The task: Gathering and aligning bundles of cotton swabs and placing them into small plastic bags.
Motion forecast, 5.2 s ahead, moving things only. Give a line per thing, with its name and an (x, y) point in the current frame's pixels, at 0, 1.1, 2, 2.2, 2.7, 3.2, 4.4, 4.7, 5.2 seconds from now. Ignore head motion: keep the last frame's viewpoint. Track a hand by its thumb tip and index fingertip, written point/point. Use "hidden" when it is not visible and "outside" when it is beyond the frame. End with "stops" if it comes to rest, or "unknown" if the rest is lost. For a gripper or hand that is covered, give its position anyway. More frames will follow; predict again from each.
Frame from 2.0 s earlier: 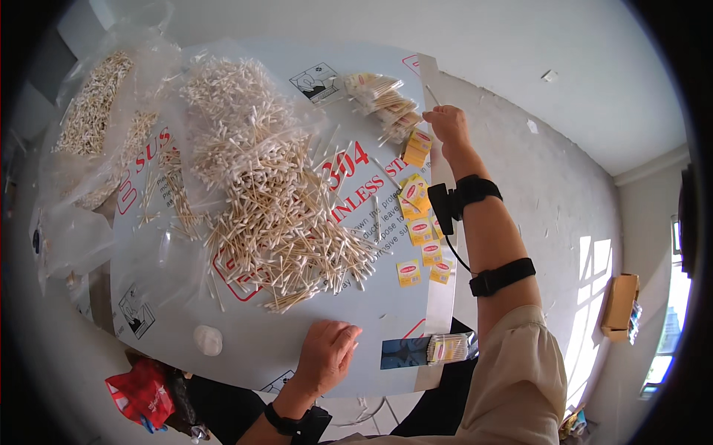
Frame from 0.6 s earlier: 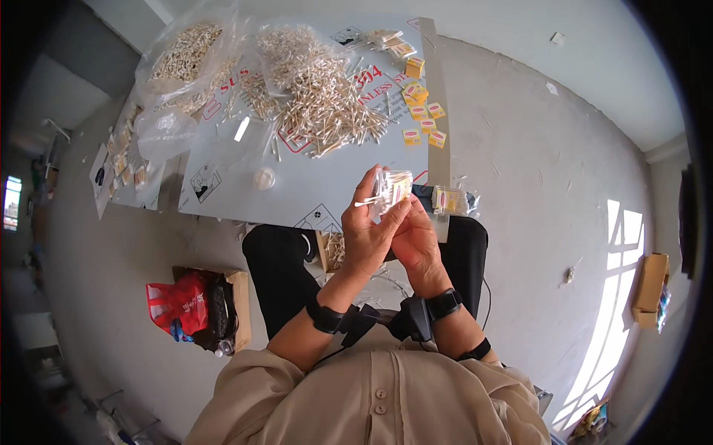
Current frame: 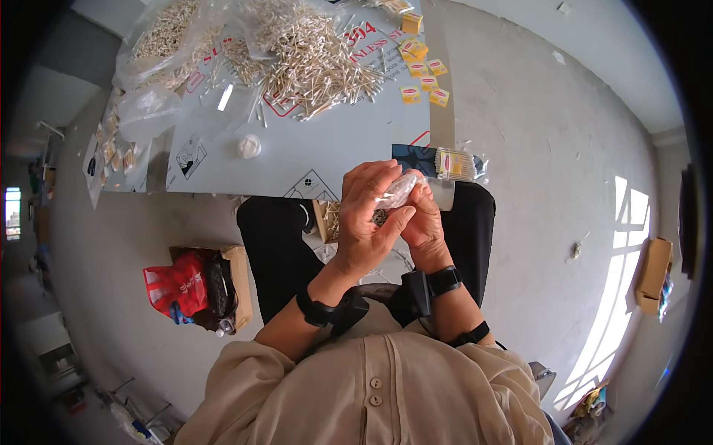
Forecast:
small clear bag of cotton swabs: (399, 190) (407, 183) stops
wooden cotton swab: hidden hidden (377, 171) (373, 163) (339, 155) hidden (345, 151) stops
wooden cotton swab: hidden hidden (375, 166) (372, 157) (338, 148) hidden (343, 143) (349, 147) (349, 147)
left hand: (406, 205)/(400, 171) (391, 192)/(386, 187) (363, 166)/(362, 171) (352, 159)/(352, 163) (324, 153)/(325, 157) (333, 199)/(329, 194) (335, 161)/(334, 165) (326, 153)/(322, 155) (338, 160)/(337, 159)
right hand: (420, 189)/(411, 172) (420, 179)/(406, 170) (424, 177)/(415, 169) stops

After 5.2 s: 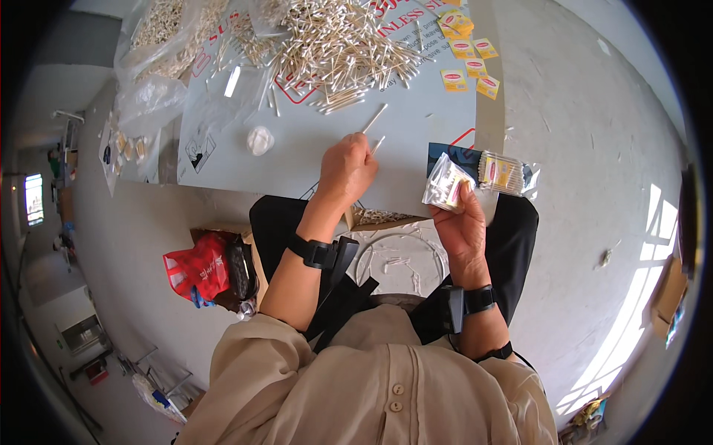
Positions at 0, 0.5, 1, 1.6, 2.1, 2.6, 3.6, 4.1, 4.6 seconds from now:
wooden cotton swab: (378, 146) (408, 164) (422, 186) (416, 187) (415, 183) (412, 182) (400, 181) (415, 183) hidden
wooden cotton swab: (376, 149) (376, 149) (376, 149) (376, 149) (376, 149) (392, 166) (401, 178) (417, 178) (411, 176)
left hand: (364, 155)/(363, 154) (389, 164)/(386, 161) (404, 183)/(409, 179) (407, 186)/(406, 175) (361, 152)/(350, 145) (375, 172)/(367, 171) (396, 170)/(396, 131) (405, 177)/(403, 167) (410, 180)/(399, 166)

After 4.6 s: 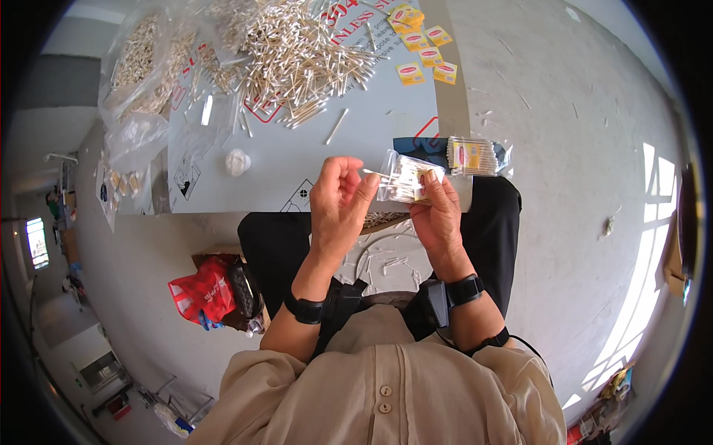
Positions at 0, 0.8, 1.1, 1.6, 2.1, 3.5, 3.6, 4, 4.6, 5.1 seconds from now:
small clear bag of cotton swabs: (409, 179) (411, 174) (416, 174) (419, 173) (409, 182) (390, 189) (390, 190) (386, 188) (391, 227) (364, 222)
left hand: (375, 178)/(364, 166) (385, 212)/(382, 154) (384, 205)/(393, 164) (414, 207)/(403, 167) (375, 176)/(368, 170) (383, 189)/(381, 183) (383, 185)/(380, 182) (380, 184)/(375, 182) (365, 205)/(366, 202) (340, 201)/(337, 202)
right hand: (433, 173)/(420, 168) (444, 170)/(422, 162) (441, 172)/(422, 163) (434, 173)/(420, 164) (425, 172)/(414, 166) (398, 189)/(400, 183) (398, 186)/(401, 183) (398, 189)/(399, 183) (399, 209)/(401, 209) (359, 212)/(367, 212)

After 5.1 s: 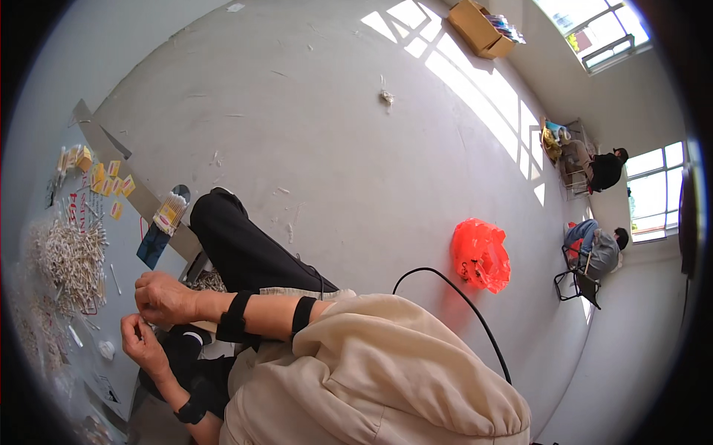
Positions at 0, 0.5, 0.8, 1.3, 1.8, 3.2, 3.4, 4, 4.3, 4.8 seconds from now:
small clear bag of cotton swabs: (155, 317) (150, 328) (144, 318) (143, 317) hidden (159, 305) (135, 304) (140, 254) (119, 256) (141, 169)
left hand: (139, 319)/(138, 321) (122, 321)/(122, 319) (115, 320)/(115, 318) (109, 322)/(112, 321) (124, 307)/(122, 299) (139, 303)/(137, 307) (124, 310)/(124, 312) (123, 278)/(126, 281) (100, 271)/(103, 272) (111, 179)/(113, 182)
right hand: (146, 314)/(149, 310) (140, 310)/(140, 303) (142, 297)/(143, 293) (133, 305)/(131, 297) (137, 309)/(138, 302) (154, 287)/(158, 285) (155, 255)/(159, 258) (147, 242)/(151, 235) (260, 178)/(261, 172) (393, 260)/(396, 256)

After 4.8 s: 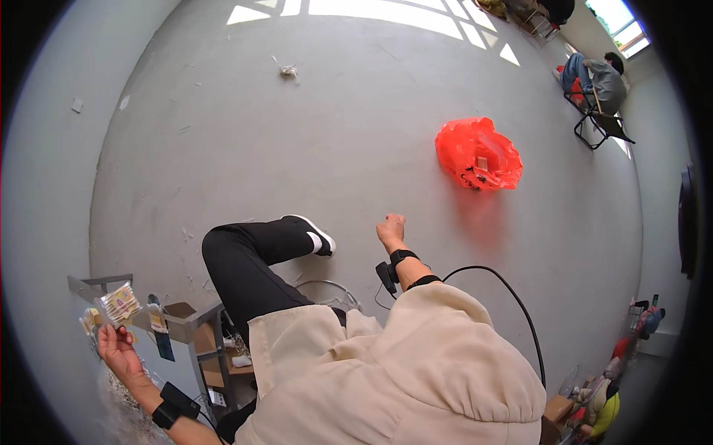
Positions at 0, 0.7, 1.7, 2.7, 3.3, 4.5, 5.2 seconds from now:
small clear bag of cotton swabs: (119, 304) (157, 292) (260, 244) (208, 312) (199, 330) (185, 408) (179, 392)
orange-red plastic bag: (478, 155) (478, 155) (456, 132) (196, 185) (181, 231) stops
left hand: (107, 324)/(109, 325) (145, 301)/(145, 305) (242, 244)/(239, 248) (206, 327)/(207, 332) (202, 342)/(204, 348) (174, 412)/(178, 413) (170, 393)/(169, 388)
right hand: (382, 224)/(386, 216) (430, 221)/(438, 209) (429, 158)/(441, 150) (230, 254)/(225, 228) (262, 243)/(261, 236) (170, 393)/(169, 393) (234, 310)/(217, 308)

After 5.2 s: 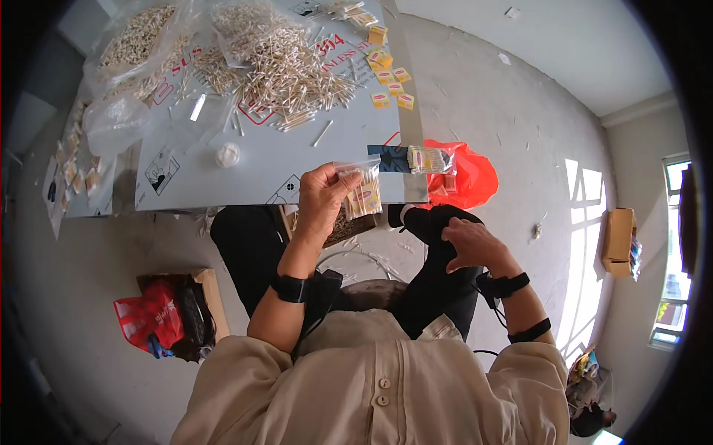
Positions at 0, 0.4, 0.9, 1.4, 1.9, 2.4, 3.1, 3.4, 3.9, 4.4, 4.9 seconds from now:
small clear bag of cotton swabs: (361, 189) (368, 188) (378, 188) (359, 178) (353, 210) (361, 200) (352, 187) stops
left hand: (359, 174)/(360, 170) (362, 172)/(364, 169) (357, 166)/(368, 167) (320, 166)/(335, 157) (308, 204)/(304, 199) (352, 185)/(350, 193) (345, 176)/(350, 181) stops
right hand: (449, 263)/(446, 243) (495, 222)/(492, 219) (508, 277)/(513, 275) (379, 199)/(365, 185) (376, 216)/(361, 208) (378, 202)/(374, 197) (352, 173)/(353, 179) stops

